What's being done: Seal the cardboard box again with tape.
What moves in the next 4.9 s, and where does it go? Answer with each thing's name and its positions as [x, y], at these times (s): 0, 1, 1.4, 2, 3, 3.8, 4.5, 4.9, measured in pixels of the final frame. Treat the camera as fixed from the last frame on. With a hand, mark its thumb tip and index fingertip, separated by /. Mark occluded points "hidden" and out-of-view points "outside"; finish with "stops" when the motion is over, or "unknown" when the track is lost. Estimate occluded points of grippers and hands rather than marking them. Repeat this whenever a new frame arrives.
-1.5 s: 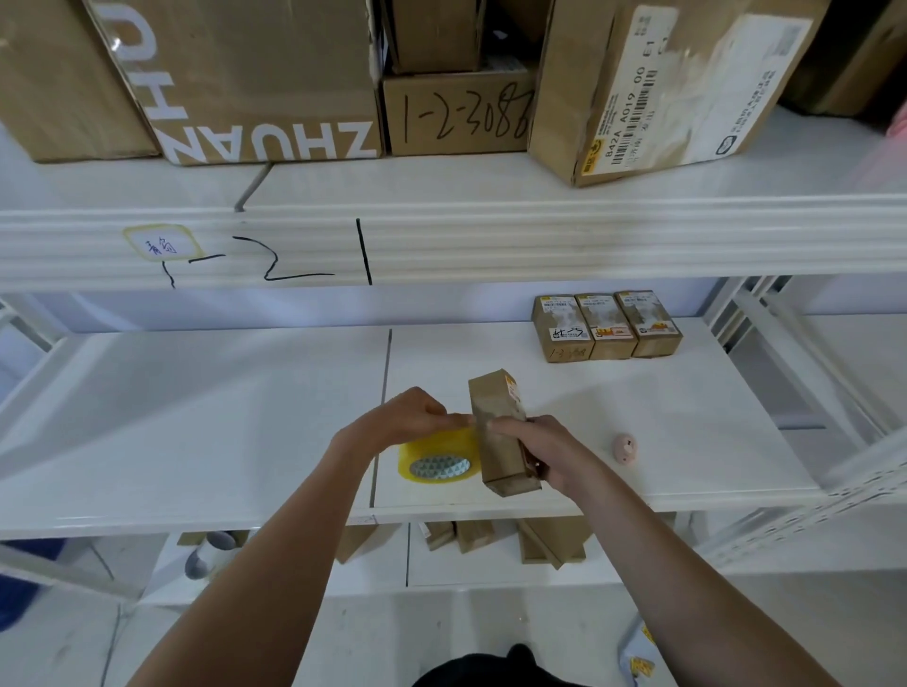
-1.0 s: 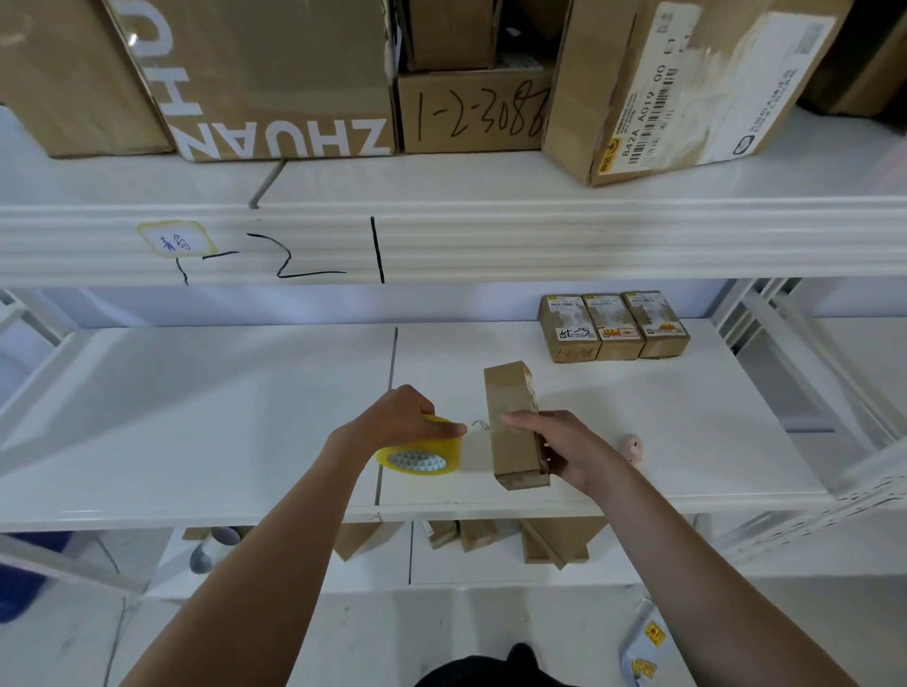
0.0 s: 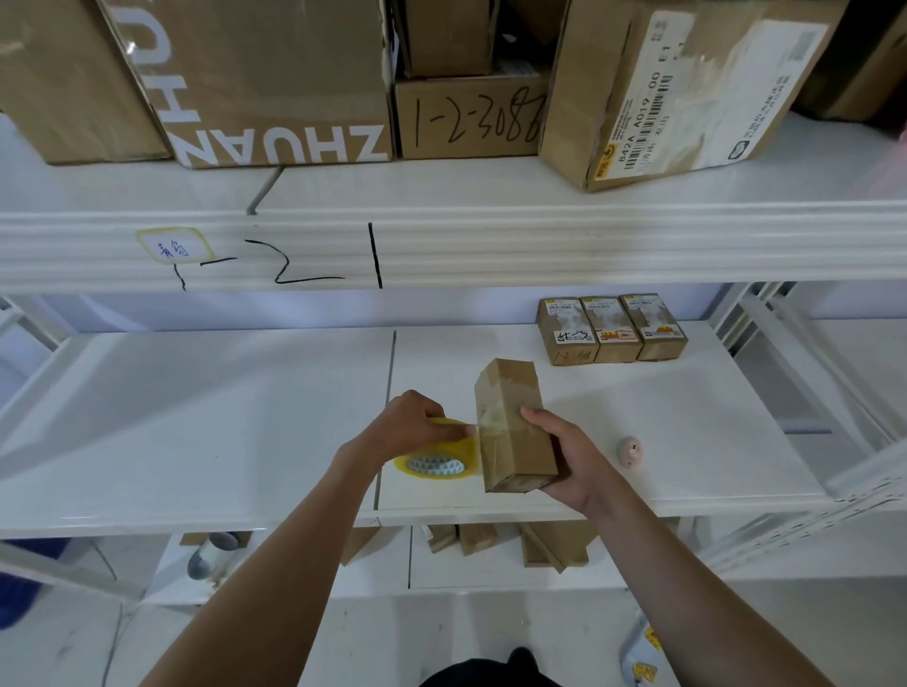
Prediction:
small labeled cardboard box: [514, 426] [509, 445] [516, 439] [515, 428] [504, 425] [520, 437] [508, 422] [495, 425]
left hand: [472, 422]/[434, 437] [479, 437]/[443, 444] [467, 426]/[449, 444] [450, 431]/[412, 445] [470, 422]/[430, 439] [465, 438]/[428, 451] [464, 435]/[419, 447] [472, 434]/[430, 443]
right hand: [512, 416]/[495, 416] [488, 426]/[499, 442] [495, 437]/[514, 431] [504, 426]/[505, 422] [497, 391]/[512, 417] [498, 437]/[516, 435] [499, 424]/[504, 414] [497, 421]/[483, 417]

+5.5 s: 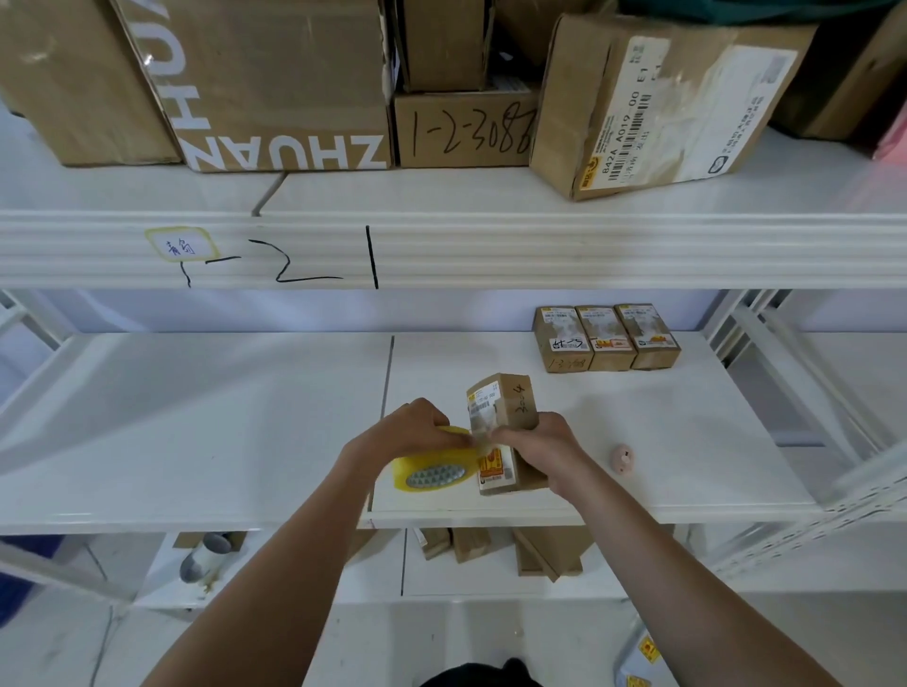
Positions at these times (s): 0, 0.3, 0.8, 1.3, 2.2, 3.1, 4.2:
left hand: [474, 437]/[441, 450] [459, 444]/[427, 454] [461, 444]/[418, 456] [468, 432]/[437, 446] [468, 436]/[441, 449] [457, 437]/[417, 448] [465, 437]/[437, 453]
right hand: [490, 435]/[496, 425] [502, 444]/[505, 436] [508, 431]/[504, 427] [521, 397]/[494, 411] [487, 427]/[513, 423] [493, 420]/[503, 421] [496, 431]/[509, 427]

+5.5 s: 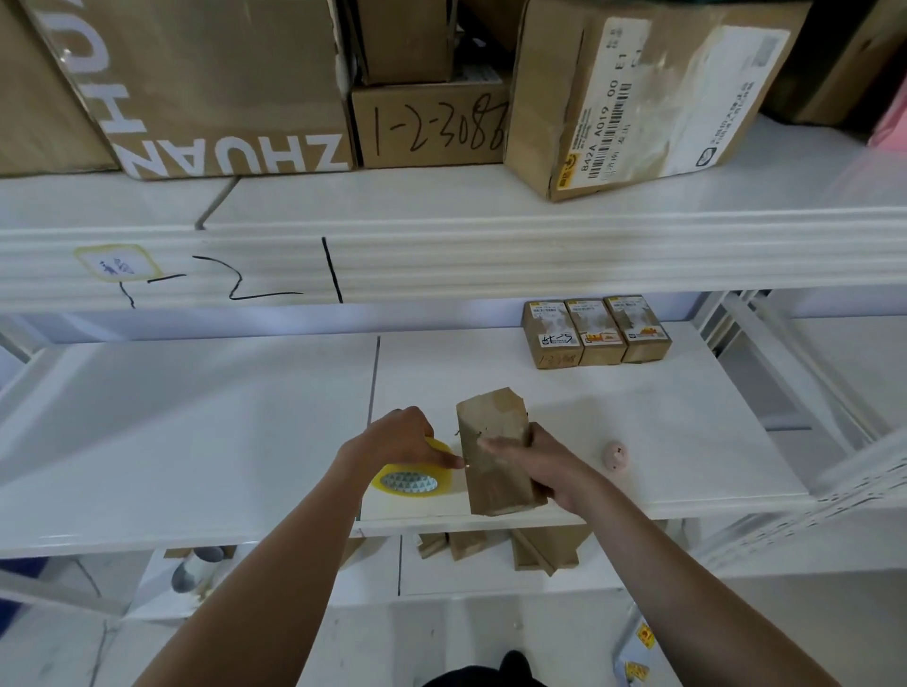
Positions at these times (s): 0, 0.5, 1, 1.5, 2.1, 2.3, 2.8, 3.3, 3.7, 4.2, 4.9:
small labeled cardboard box: [500, 452] [516, 449] [520, 449] [524, 450] [515, 450] stops
yellow tape roll: [411, 472] [422, 465] [437, 454] stops
small pink box cutter: [615, 456] [615, 456] [615, 456] [615, 456] [615, 456] [618, 455] [565, 419] [556, 423] [539, 417] [497, 438] [495, 440]
left hand: [468, 461]/[418, 459] [463, 443]/[426, 451] [480, 433]/[443, 426] [482, 440]/[443, 429] [478, 438]/[443, 431] [478, 436]/[442, 430] [473, 433]/[440, 434] stops
right hand: [478, 436]/[499, 435] [507, 444]/[519, 446] [515, 438]/[534, 440] [522, 438]/[540, 445] [617, 438]/[630, 445] [613, 452]/[631, 464] [564, 426]/[564, 421] [550, 417]/[558, 426] [534, 408]/[533, 411] [496, 431]/[496, 436] [491, 428]/[493, 442]

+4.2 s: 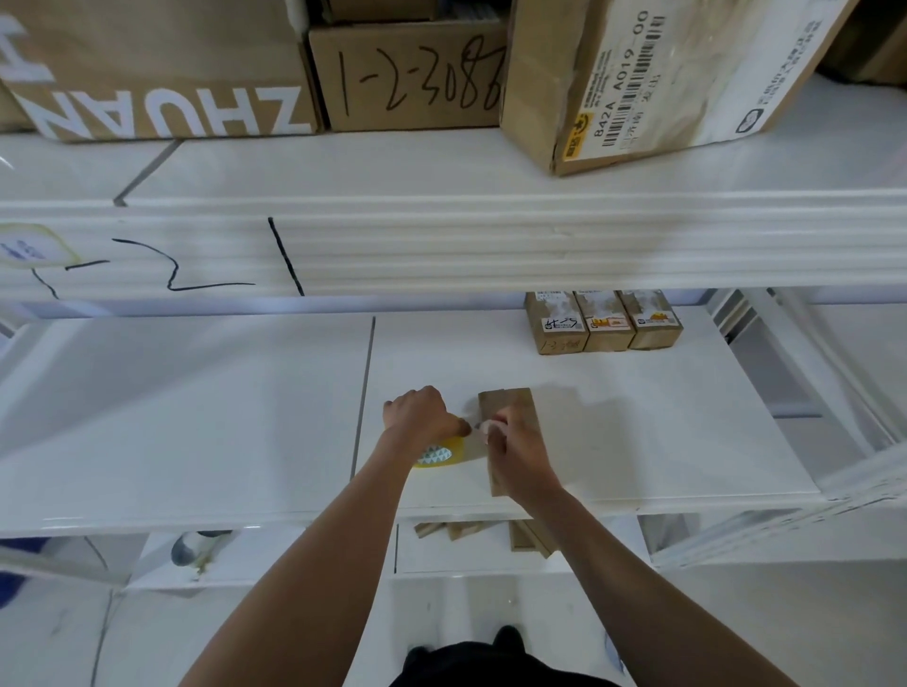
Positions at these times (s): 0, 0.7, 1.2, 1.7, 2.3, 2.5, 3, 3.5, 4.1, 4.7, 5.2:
yellow tape roll: [431, 448] [432, 447] [434, 448] [433, 447] [434, 461] [435, 467] [438, 473] [438, 474] [381, 470] [423, 458] [427, 460]
small pink box cutter: [493, 429] [491, 431] [496, 435] [509, 425] [507, 423] [506, 422] [508, 422] [510, 421] [523, 416] [578, 425] [575, 439]
left hand: [467, 424]/[437, 425] [464, 423]/[436, 423] [467, 424]/[447, 418] [477, 433]/[465, 421] [475, 434]/[446, 423] [477, 435]/[446, 426] [476, 436]/[446, 429] [472, 434]/[454, 426] [411, 436]/[390, 424] [451, 403]/[439, 410] [456, 404]/[444, 413]
right hand: [492, 423]/[491, 427] [487, 419]/[489, 434] [503, 426]/[500, 433] [523, 417]/[516, 413] [517, 418]/[513, 415] [517, 418]/[514, 416] [517, 416]/[515, 415] [519, 417]/[516, 416] [526, 415]/[525, 414] [576, 419]/[579, 420] [509, 410]/[536, 384]

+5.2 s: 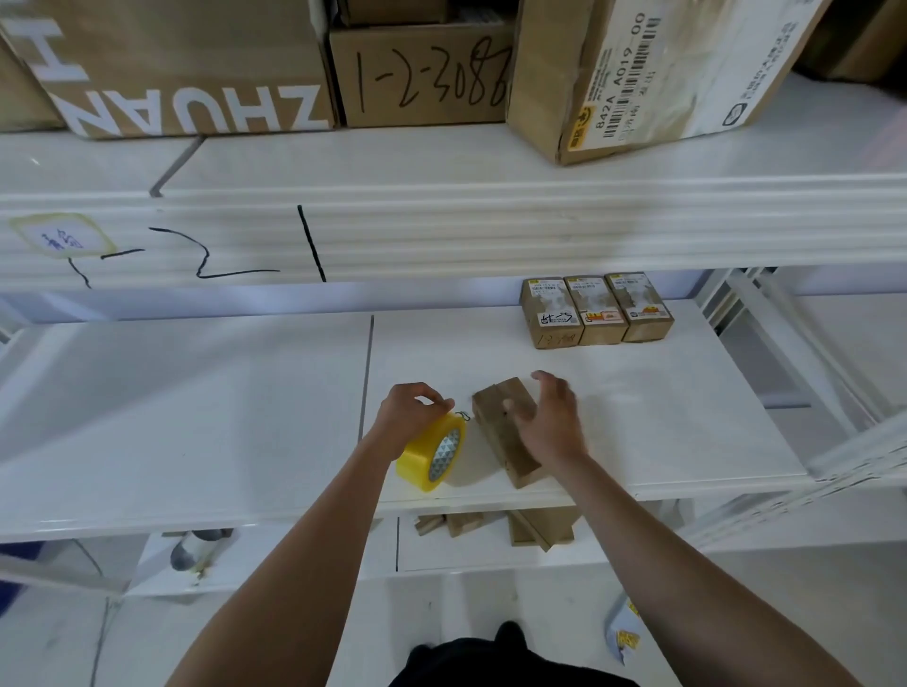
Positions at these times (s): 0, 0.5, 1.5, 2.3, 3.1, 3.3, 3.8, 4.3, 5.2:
yellow tape roll: [431, 452] [434, 455] [430, 466] [422, 510] [418, 540] [423, 560] [420, 567] [419, 568] [418, 554]
left hand: [457, 396]/[446, 405] [459, 402]/[448, 410] [433, 429]/[442, 425] [430, 491]/[426, 466] [427, 544]/[422, 494] [435, 546]/[425, 510] [430, 539]/[403, 520] [427, 532]/[410, 542] [423, 525]/[408, 532]
right hand: [509, 401]/[535, 376] [485, 425]/[516, 391] [443, 418]/[442, 428] [437, 458]/[435, 462] [430, 487]/[436, 510] [443, 502]/[436, 509] [441, 493]/[428, 507] [432, 484]/[425, 488] [429, 479]/[420, 483]

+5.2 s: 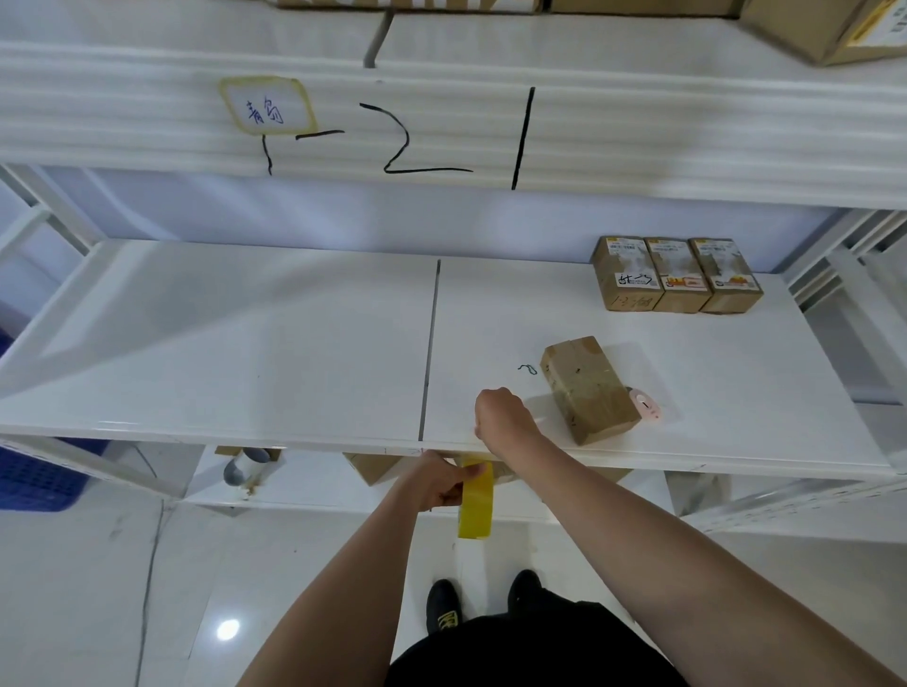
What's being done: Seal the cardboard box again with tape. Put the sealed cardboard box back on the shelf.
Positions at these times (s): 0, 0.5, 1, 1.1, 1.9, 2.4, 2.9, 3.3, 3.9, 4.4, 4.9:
small labeled cardboard box: [590, 390] [590, 390] [589, 389] [586, 388] [567, 358] [547, 352] [529, 342] [540, 355] [590, 362] [627, 365] [695, 367]
left hand: [487, 469]/[468, 474] [477, 465]/[456, 481] [500, 395]/[500, 403] [513, 388]/[517, 392] [562, 343]/[567, 338] [545, 332]/[523, 331] [513, 297]/[525, 323] [535, 311]/[531, 330] [599, 346]/[594, 336] [640, 351]/[626, 331] [723, 368]/[681, 329]
right hand: [495, 427]/[490, 429] [479, 410]/[493, 386] [544, 375]/[577, 339] [551, 387]/[601, 343] [568, 361]/[587, 339] [584, 349]/[561, 357] [547, 304]/[531, 336] [549, 318]/[539, 345] [612, 343]/[595, 348] [655, 350]/[640, 338] [738, 357]/[715, 351]

